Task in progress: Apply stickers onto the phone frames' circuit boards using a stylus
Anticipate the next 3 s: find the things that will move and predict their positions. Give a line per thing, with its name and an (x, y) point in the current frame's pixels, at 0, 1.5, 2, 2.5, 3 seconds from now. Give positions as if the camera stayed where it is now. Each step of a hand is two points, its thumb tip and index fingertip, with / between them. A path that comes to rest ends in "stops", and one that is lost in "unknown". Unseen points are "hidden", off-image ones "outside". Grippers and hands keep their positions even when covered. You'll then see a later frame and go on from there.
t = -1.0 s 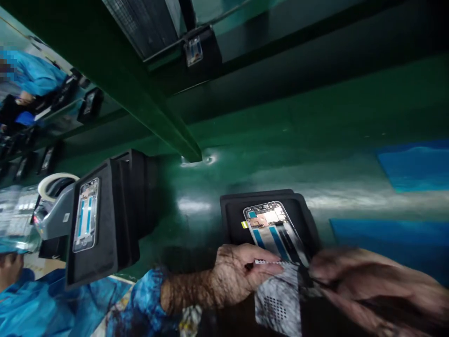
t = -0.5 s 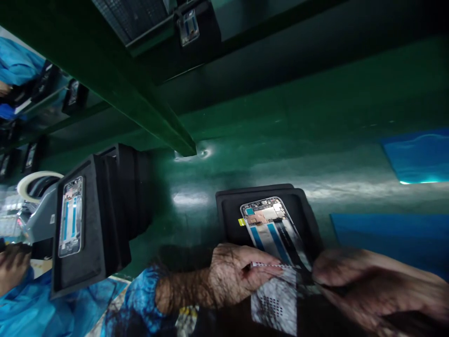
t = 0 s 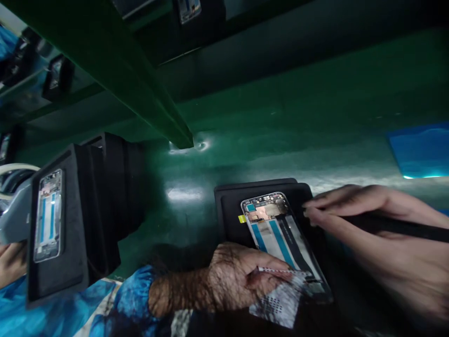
black stylus: (382, 225) (357, 229) outside outside outside
right hand: (305, 212)/(330, 221) (291, 204)/(300, 218) outside (431, 235)/outside (429, 239)/outside

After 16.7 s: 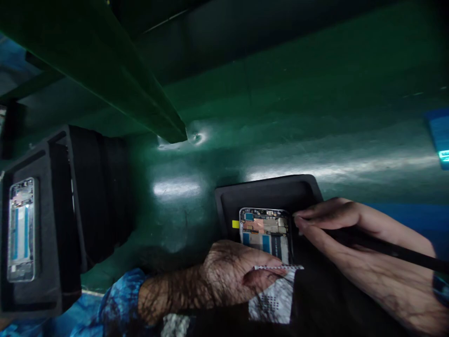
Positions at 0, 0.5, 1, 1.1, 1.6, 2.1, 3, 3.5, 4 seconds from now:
black stylus: (372, 243) (371, 254) outside outside outside outside outside outside (411, 274)
white sticker sheet with black dots: (272, 296) (273, 296) hidden hidden hidden hidden hidden hidden (306, 320)
left hand: (278, 276)/(281, 268) (279, 274)/(279, 266) outside/(447, 334) outside/(435, 305) (419, 272)/(394, 263) (426, 270)/(398, 258) (431, 271)/(404, 260) (425, 284)/(398, 269) (301, 308)/(296, 285)
right hand: (317, 227)/(317, 236) (297, 230)/(307, 245) outside outside outside outside outside outside (335, 246)/(365, 275)

